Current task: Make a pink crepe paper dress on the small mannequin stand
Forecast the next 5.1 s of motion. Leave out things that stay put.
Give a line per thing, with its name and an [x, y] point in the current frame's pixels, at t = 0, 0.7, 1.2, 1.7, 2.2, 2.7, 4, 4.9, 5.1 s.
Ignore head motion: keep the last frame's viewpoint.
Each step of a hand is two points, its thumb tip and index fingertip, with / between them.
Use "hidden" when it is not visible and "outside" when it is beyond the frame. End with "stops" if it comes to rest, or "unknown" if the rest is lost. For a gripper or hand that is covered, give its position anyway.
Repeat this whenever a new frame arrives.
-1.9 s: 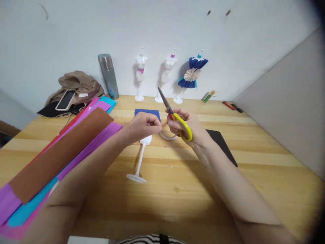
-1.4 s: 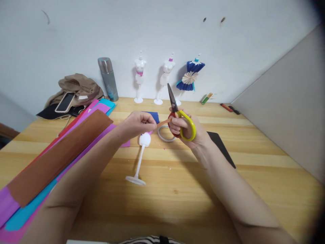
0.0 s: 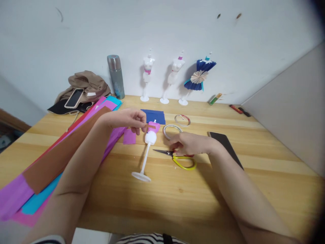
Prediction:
small white mannequin with pink paper bodice: [150, 138] [155, 133] [175, 118] [166, 120] stops
small brown crepe paper strip: [151, 127] [151, 131] [147, 134] [148, 138] [148, 132] [161, 140] [173, 128] [184, 109] [184, 95]
left hand: [148, 131]/[143, 129] [154, 136]/[148, 132] [149, 137]/[139, 137] [140, 141]/[131, 143] [150, 136]/[139, 136] [165, 147]/[154, 145] [163, 132]/[166, 125] [172, 107]/[173, 113] [172, 93]/[172, 100]
right hand: [176, 154]/[175, 152] [153, 134]/[159, 131] [175, 121]/[174, 117] [170, 122]/[168, 119] [170, 123]/[167, 117] [181, 125]/[170, 126] [178, 131]/[180, 139] [189, 110]/[193, 118] [190, 96]/[195, 102]

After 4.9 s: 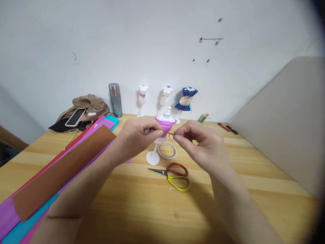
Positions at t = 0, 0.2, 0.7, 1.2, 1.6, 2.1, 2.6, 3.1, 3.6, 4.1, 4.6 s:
small brown crepe paper strip: [170, 134] [169, 122] [166, 117] stops
left hand: [160, 131]/[161, 136] [160, 120]/[160, 125] [157, 116]/[158, 120] [156, 115]/[158, 120] [158, 116]/[159, 120] [156, 116]/[158, 120] stops
right hand: [173, 135]/[177, 141] [173, 123]/[177, 128] [170, 117]/[175, 120] [170, 116]/[173, 119] [169, 115]/[173, 118] [169, 115]/[174, 117] [168, 115]/[172, 117] [167, 115]/[171, 117] [167, 116]/[171, 118] [166, 113]/[168, 115] [163, 112]/[167, 115]

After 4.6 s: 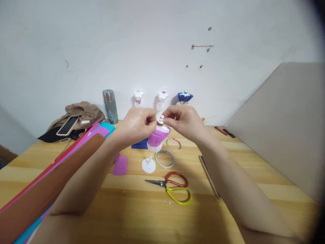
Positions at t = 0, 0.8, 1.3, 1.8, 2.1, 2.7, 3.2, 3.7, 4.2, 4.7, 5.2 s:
left hand: [150, 124]/[150, 128] [153, 122]/[152, 127] [157, 124]/[156, 129] [158, 125]/[157, 130] [160, 126]/[158, 129] [158, 125]/[157, 127] [157, 126]/[158, 128] [146, 123]/[157, 127] [152, 124]/[163, 126] [154, 123]/[160, 122] [162, 123]/[166, 124]
right hand: [157, 120]/[162, 123] [158, 118]/[160, 121] [162, 119]/[161, 119] stops

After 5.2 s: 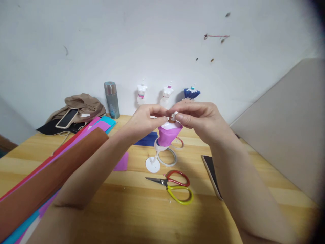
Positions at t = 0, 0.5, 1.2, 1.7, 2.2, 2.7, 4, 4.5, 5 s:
small white mannequin with pink paper bodice: [162, 144] [162, 144] [162, 144] [162, 144] [161, 144] [162, 144] [163, 146] [164, 148] [160, 153]
left hand: [169, 120]/[173, 121] [169, 120]/[170, 122] [172, 121]/[166, 119] [171, 120]/[172, 123] [169, 120]/[169, 124] [165, 121]/[169, 119] [173, 122]/[170, 121] [172, 120]/[169, 123] [176, 129]/[168, 127]
right hand: [171, 115]/[170, 116] [172, 115]/[170, 116] [171, 115]/[170, 116] [170, 115]/[169, 116] [170, 115]/[169, 117] [170, 115]/[169, 117] [171, 115]/[167, 113] [184, 113]/[175, 108] [156, 166]/[154, 162]

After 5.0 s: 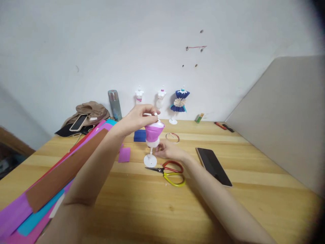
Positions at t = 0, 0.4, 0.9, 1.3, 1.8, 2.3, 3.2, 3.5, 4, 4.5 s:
scissors with red and yellow handles: [164, 171] [164, 171] [164, 171] [164, 172] [170, 178] [189, 165] [182, 170] [182, 172] [182, 176] [181, 177]
small white mannequin with pink paper bodice: [153, 142] [153, 143] [143, 146] [135, 148] [130, 146] [130, 151] [132, 156] [132, 157] [132, 159] [131, 161]
small brown crepe paper strip: [159, 118] [159, 119] [159, 131] [159, 142] [154, 141] [156, 155] [158, 164] [159, 167] [158, 172] [157, 173]
left hand: [159, 120]/[155, 120] [148, 112]/[144, 102] unknown
right hand: [152, 155]/[151, 152] [142, 157]/[146, 160] unknown

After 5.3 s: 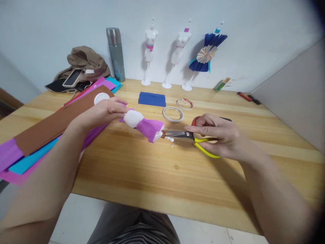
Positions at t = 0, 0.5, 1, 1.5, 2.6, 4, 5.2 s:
scissors with red and yellow handles: [194, 137] [192, 136] [192, 136] [190, 138] [189, 139] [173, 138] [173, 138]
small white mannequin with pink paper bodice: [134, 119] [134, 118] [134, 119] [134, 119] [134, 117] [149, 114] [145, 112]
small brown crepe paper strip: [164, 135] [164, 135] [164, 135] [163, 137] [163, 131] hidden [187, 114]
left hand: [127, 113]/[129, 118] [128, 114]/[129, 117] [128, 113]/[128, 119] [129, 114]/[127, 120] [126, 113]/[128, 115] [138, 111]/[140, 113] [131, 112]/[137, 113]
right hand: [195, 138]/[183, 131] [193, 138]/[182, 130] [194, 137]/[181, 130] [192, 140]/[180, 131] [192, 139]/[179, 135] [190, 130]/[182, 124] [163, 134]/[159, 123]

